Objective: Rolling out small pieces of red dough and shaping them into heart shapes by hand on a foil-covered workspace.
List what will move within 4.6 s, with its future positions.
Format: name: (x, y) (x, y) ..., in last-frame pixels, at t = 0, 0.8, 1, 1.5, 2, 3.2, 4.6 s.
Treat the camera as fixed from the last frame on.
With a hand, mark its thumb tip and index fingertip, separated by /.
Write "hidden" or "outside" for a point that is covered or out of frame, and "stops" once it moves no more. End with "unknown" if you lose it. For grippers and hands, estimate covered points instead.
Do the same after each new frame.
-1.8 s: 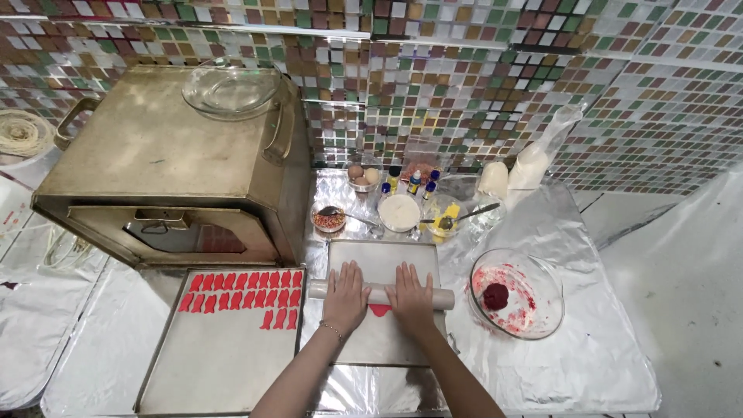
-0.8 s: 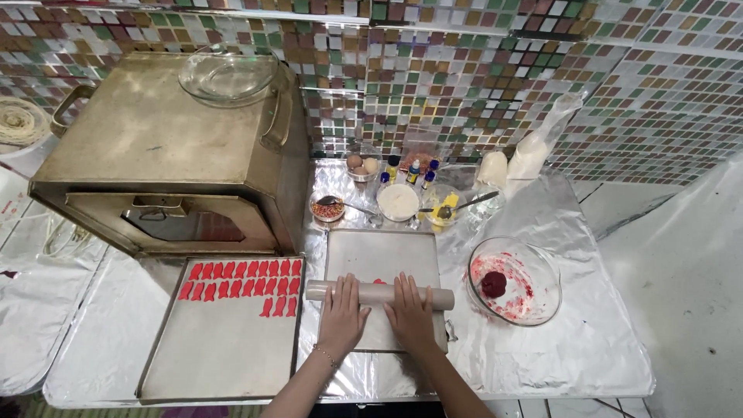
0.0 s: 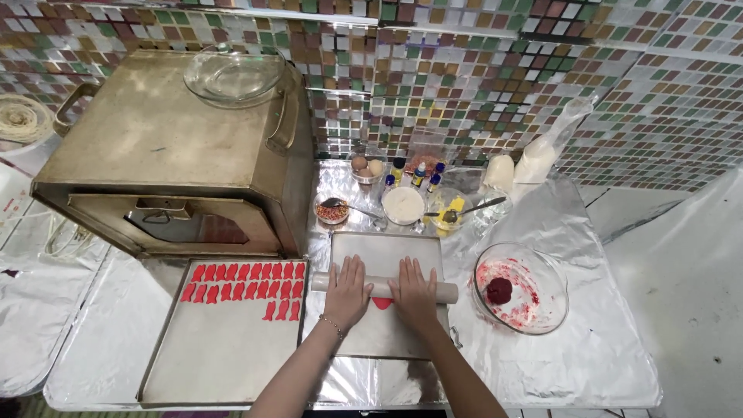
pale rolling pin: (384, 287) (384, 285) (383, 289) (384, 301) (384, 307) (462, 302) (472, 309)
left hand: (370, 284)/(360, 261) (369, 282)/(359, 261) (369, 291)/(359, 268) (369, 315)/(356, 285) (369, 332)/(356, 302) (362, 325)/(357, 307) (356, 326)/(352, 309)
right hand: (391, 283)/(403, 261) (391, 281)/(403, 258) (389, 290)/(403, 265) (387, 315)/(402, 287) (397, 326)/(403, 299) (458, 330)/(481, 316) (454, 341)/(458, 338)

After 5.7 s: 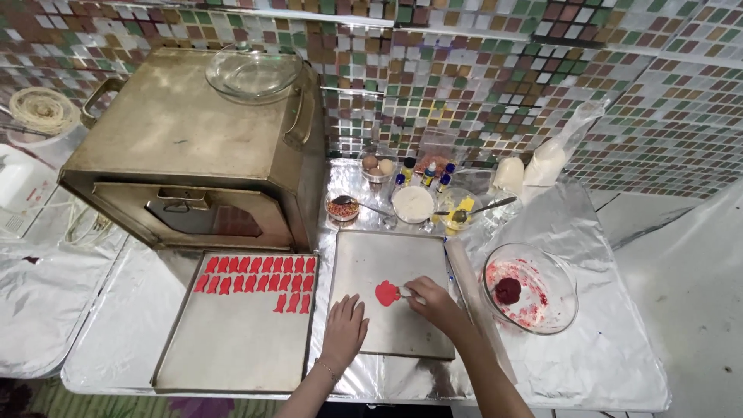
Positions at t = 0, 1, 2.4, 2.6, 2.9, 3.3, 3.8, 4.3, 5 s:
metal fish-shaped cookie cutter: (404, 295) (392, 289) (393, 289) (402, 285) (409, 286) (392, 291) (390, 293) stops
left hand: (366, 322)/(361, 305) (368, 315)/(365, 301) (387, 306)/(382, 289) (387, 306)/(381, 291) (387, 305)/(381, 291) (386, 305)/(382, 293) stops
right hand: (411, 301)/(407, 286) (398, 298)/(393, 292) (399, 298)/(392, 290) (411, 296)/(402, 282) (416, 295)/(408, 282) (398, 298)/(392, 288) (397, 298)/(391, 292) stops

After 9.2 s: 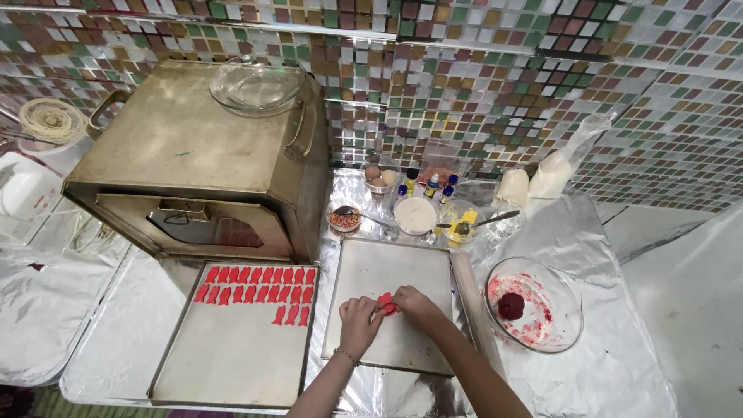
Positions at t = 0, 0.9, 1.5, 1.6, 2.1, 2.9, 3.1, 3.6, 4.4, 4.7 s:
metal fish-shaped cookie cutter: (388, 304) (390, 305) (391, 304) (391, 304) (390, 305) (388, 303) (389, 304) (405, 292) (391, 289) hidden
left hand: (382, 312)/(380, 307) (382, 313)/(380, 303) (384, 315)/(382, 307) (385, 315)/(382, 307) (385, 315)/(382, 307) (368, 302)/(372, 303) stops
right hand: (403, 307)/(396, 306) (402, 307)/(395, 298) (401, 307)/(395, 300) (402, 307)/(396, 299) (402, 306)/(397, 303) (393, 312)/(389, 307) (393, 311)/(388, 306) (406, 298)/(405, 286) (390, 300)/(390, 293) (391, 302)/(388, 293)

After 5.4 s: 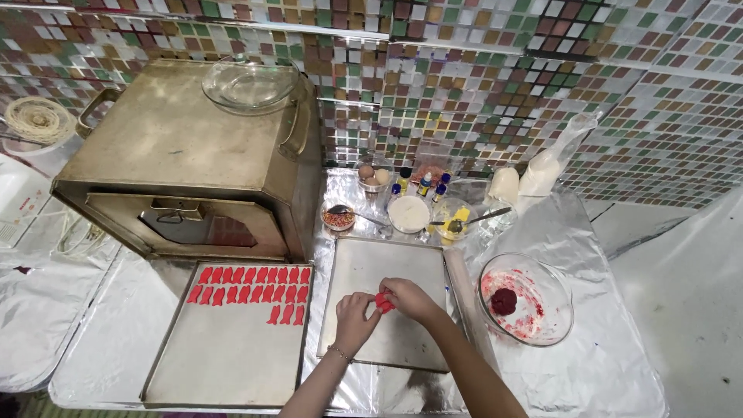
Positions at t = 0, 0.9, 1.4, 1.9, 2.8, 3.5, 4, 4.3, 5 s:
piece of red dough: (384, 302) (391, 300) (396, 311) (395, 311) (397, 316) (399, 316) (401, 315) (402, 318) (400, 310)
left hand: (380, 310)/(375, 299) (388, 308)/(390, 306) (385, 306)/(387, 304) (385, 307)/(385, 306) (384, 305)/(386, 303) (384, 307)/(386, 307) (384, 305)/(386, 305) (379, 299)/(385, 302) (375, 311)/(375, 300)
right hand: (387, 296)/(384, 292) (398, 287)/(393, 280) (396, 299)/(390, 291) (393, 303)/(390, 304) (392, 308)/(391, 307) (392, 311)/(391, 310) (394, 309)/(395, 309) (396, 311)/(395, 309) (396, 312)/(395, 302)

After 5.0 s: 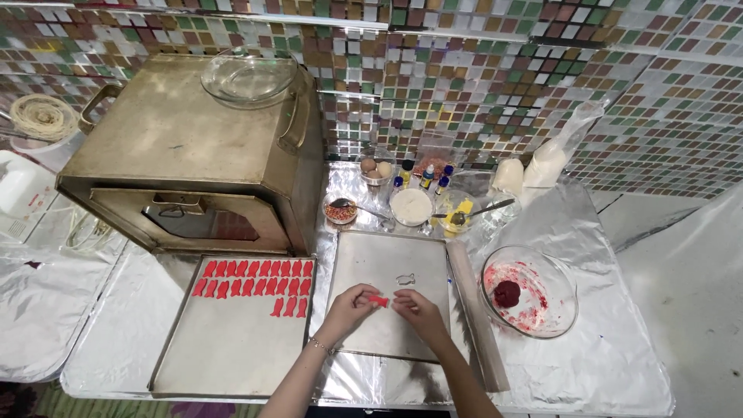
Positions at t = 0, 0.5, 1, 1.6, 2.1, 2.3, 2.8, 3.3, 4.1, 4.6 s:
piece of red dough: (402, 304) (410, 309) (418, 314) (418, 314) (418, 314) (418, 314) (390, 315) (379, 321) (382, 331) (398, 326)
red dough fish cutout: (377, 300) (340, 304) (260, 306) stops
left hand: (377, 306)/(377, 294) (337, 303)/(339, 296) (260, 304)/(259, 300) (264, 302)/(260, 297) (263, 303)/(259, 298) (259, 298)/(257, 294) (370, 297)/(388, 297) (375, 298)/(390, 300) (372, 297)/(402, 311) (385, 320)/(399, 324)
right hand: (398, 306)/(397, 296) (396, 306)/(392, 301) (432, 307)/(426, 304) (441, 308)/(433, 305) (440, 317)/(440, 308) (422, 328)/(429, 311) (401, 322)/(402, 313) (392, 328)/(392, 317) (384, 344)/(383, 323) (394, 333)/(396, 321)

